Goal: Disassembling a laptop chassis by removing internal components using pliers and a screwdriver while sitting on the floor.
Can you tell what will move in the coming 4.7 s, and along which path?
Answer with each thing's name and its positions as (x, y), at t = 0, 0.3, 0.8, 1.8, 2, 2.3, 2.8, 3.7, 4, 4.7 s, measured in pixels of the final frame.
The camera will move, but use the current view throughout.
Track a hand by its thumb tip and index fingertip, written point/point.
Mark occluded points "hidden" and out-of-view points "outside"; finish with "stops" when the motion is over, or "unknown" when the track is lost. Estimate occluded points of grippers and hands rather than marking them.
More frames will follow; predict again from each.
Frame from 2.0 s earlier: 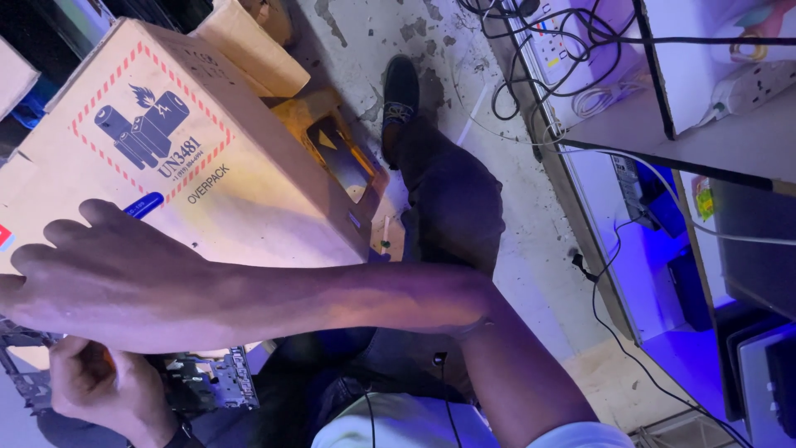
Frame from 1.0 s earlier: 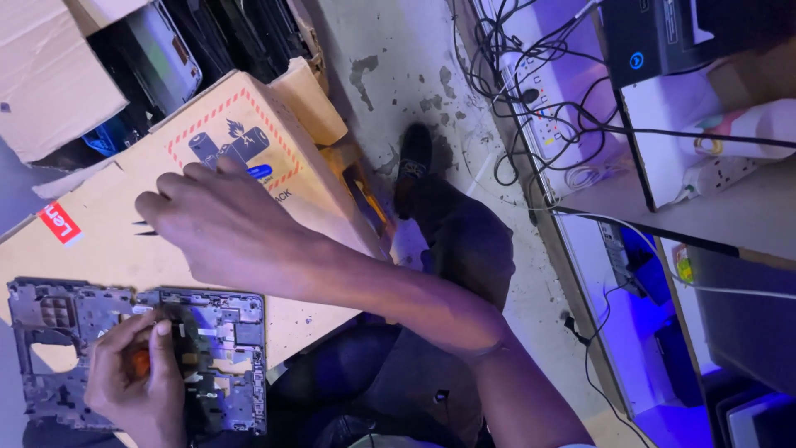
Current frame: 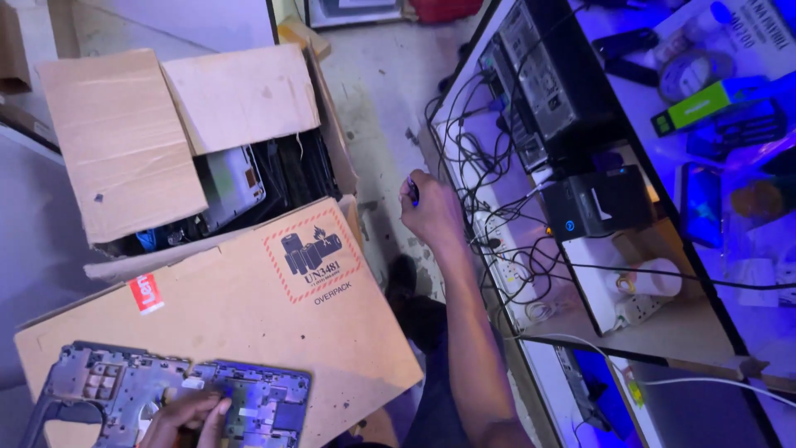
blue-handled flush cutters: (413, 193) (402, 192) (436, 332) (381, 422) (395, 438) outside outside outside outside outside
small dark plastic fragment: hidden hidden outside outside outside (248, 443) (254, 446) outside outside outside
dark laptop chassis frame: (172, 411) (172, 411) (172, 411) (199, 428) (184, 431) stops
left hand: (223, 406)/(207, 405) (222, 416)/(218, 403) outside outside outside outside/(238, 431) outside/(244, 436) outside/(236, 445) outside outside/(248, 438)
right hand: (410, 201)/(409, 196) (401, 194)/(405, 193) (427, 305)/(420, 304) (365, 398)/(364, 385) (402, 413)/(383, 402) outside outside/(271, 445) outside outside outside

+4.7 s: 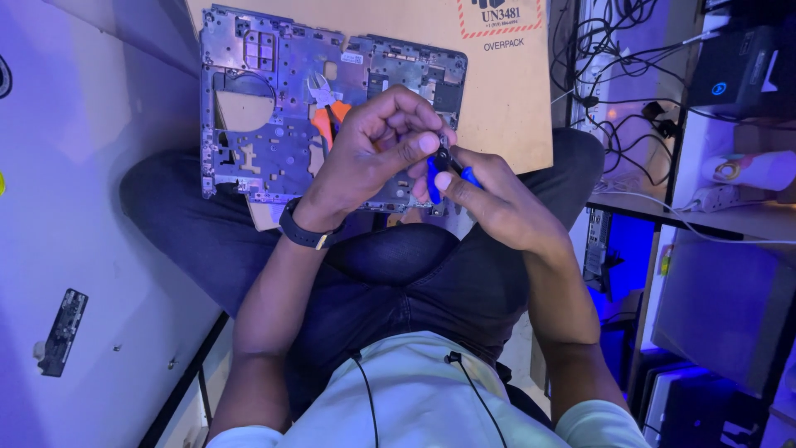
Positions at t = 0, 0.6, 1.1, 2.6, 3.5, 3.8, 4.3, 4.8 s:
blue-handled flush cutters: (445, 167) (446, 167) (448, 167) (478, 175) (513, 160) (490, 146) (461, 164) (458, 157)
small dark plastic fragment: (443, 138) (444, 140) (438, 141) (450, 142) (442, 141) (446, 135) (441, 120) (452, 130)
left hand: (429, 138)/(436, 122) (433, 142)/(437, 121) (433, 146)/(431, 125) (437, 151)/(430, 109) (435, 146)/(425, 118) (436, 142)/(428, 117) (438, 126)/(436, 106) (443, 128)/(451, 117)
right hand: (433, 174)/(435, 191) (435, 178)/(434, 193) (430, 179)/(441, 198) (458, 159)/(453, 140) (488, 136)/(490, 139) (485, 137)/(476, 131) (445, 168)/(441, 177) (438, 165)/(442, 177)

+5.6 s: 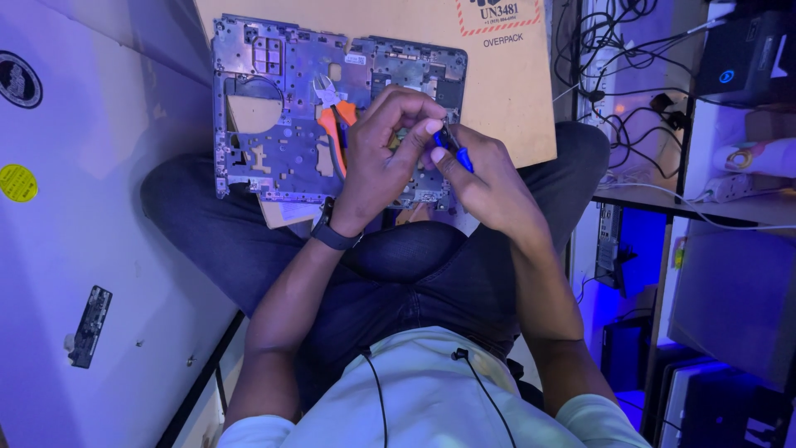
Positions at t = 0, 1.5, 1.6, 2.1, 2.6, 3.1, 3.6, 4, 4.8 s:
blue-handled flush cutters: (451, 144) (453, 144) (454, 144) (456, 149) (459, 152) (455, 147) (465, 141) (485, 134) (490, 123)
right hand: (438, 149)/(434, 158) (441, 156)/(435, 161) (442, 154)/(434, 162) (438, 158)/(433, 164) (449, 154)/(442, 158) (441, 158)/(450, 165) (440, 151)/(461, 162) (451, 129)/(446, 124) (451, 125)/(451, 116)

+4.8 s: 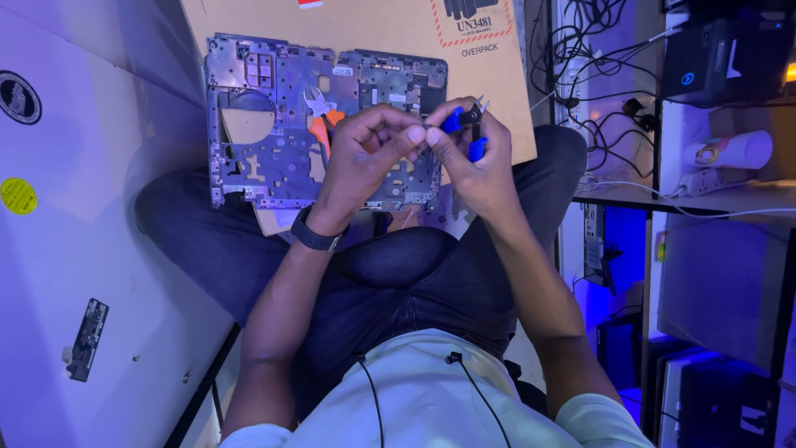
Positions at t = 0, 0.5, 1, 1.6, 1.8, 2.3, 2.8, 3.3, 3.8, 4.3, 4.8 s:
blue-handled flush cutters: (468, 127) (437, 151) (434, 152) (434, 155) (435, 153) (434, 153) (433, 154) (443, 147) (458, 145) (454, 141) (438, 157)
small dark plastic fragment: (425, 126) (421, 130) (422, 131) (421, 135) (422, 133) (422, 132) (418, 132) (420, 136) (417, 140) (419, 132) (423, 135)
left hand: (417, 136)/(421, 128) (410, 131)/(415, 131) (413, 133)/(417, 132) (416, 140)/(413, 139) (416, 139)/(416, 136) (415, 138)/(414, 137) (412, 138)/(411, 138) (413, 138)/(418, 138) (410, 139)/(418, 146) (413, 136)/(419, 133) (415, 138)/(418, 134)
right hand: (431, 131)/(431, 123) (431, 170)/(413, 148) (435, 173)/(415, 154) (430, 172)/(419, 165) (429, 166)/(423, 165) (434, 170)/(421, 164) (428, 169)/(423, 167) (440, 167)/(427, 156) (422, 143)/(423, 133) (438, 147)/(420, 117) (437, 171)/(415, 143)

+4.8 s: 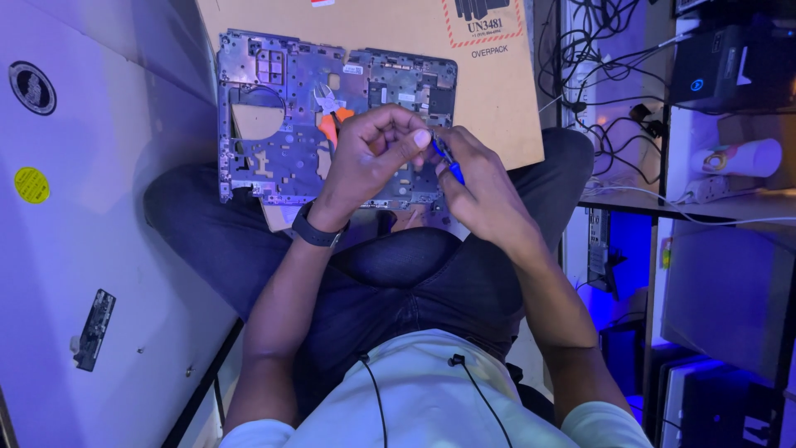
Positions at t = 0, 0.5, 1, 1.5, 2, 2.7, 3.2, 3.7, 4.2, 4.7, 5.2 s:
blue-handled flush cutters: (446, 158) (447, 157) (445, 162) (446, 159) (442, 162) (439, 172) (437, 173) (436, 175) stops
small dark plastic fragment: (432, 136) (433, 138) (431, 141) (432, 139) (434, 137) (428, 149) (426, 151) (426, 153) stops
left hand: (424, 139)/(427, 135) (424, 142)/(425, 138) (421, 144)/(424, 139) (424, 141)/(421, 138) (427, 147)/(429, 132) (423, 154)/(430, 150) (422, 156)/(428, 153) (423, 158)/(428, 153) (422, 163)/(426, 155) stops
right hand: (445, 171)/(423, 143) (444, 168)/(432, 149) (444, 171)/(435, 156) (445, 174)/(434, 172) (444, 180)/(429, 178) (439, 191)/(419, 190) (441, 194)/(418, 191) (436, 195)/(419, 192) (434, 196)/(418, 193) (433, 196)/(416, 191) (435, 202)/(417, 202)

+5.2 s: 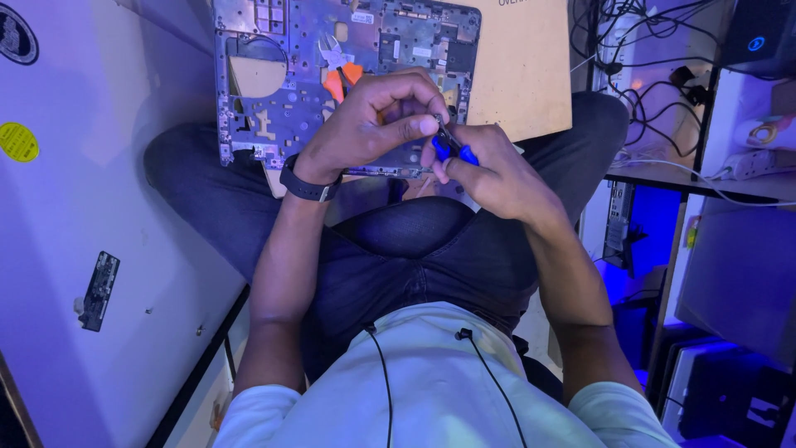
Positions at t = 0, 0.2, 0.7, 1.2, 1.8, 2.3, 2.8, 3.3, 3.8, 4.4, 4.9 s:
blue-handled flush cutters: (450, 144) (451, 144) (468, 121) (469, 121) (468, 120) (462, 125) (462, 123) (461, 115) stops
small dark plastic fragment: (439, 119) (440, 118) (455, 97) (457, 95) (455, 99) (446, 107) (444, 107) (441, 102) (449, 91) stops
left hand: (435, 128)/(439, 121) (435, 126)/(441, 120) (445, 109)/(447, 91) (448, 102)/(447, 89) (444, 105)/(445, 97) (437, 116)/(437, 108) (436, 114)/(435, 106) (431, 108)/(432, 103) (443, 86)/(443, 102) (445, 94)/(443, 120) (431, 88)/(433, 118)
right hand: (451, 170)/(431, 170) (455, 168)/(433, 169) (461, 131)/(456, 126) (468, 141)/(463, 111) (466, 142)/(462, 103) (460, 137)/(464, 119) (446, 128)/(463, 126) (459, 117)/(468, 114) (454, 116)/(465, 116) (450, 128)/(464, 120) (456, 117)/(459, 98)

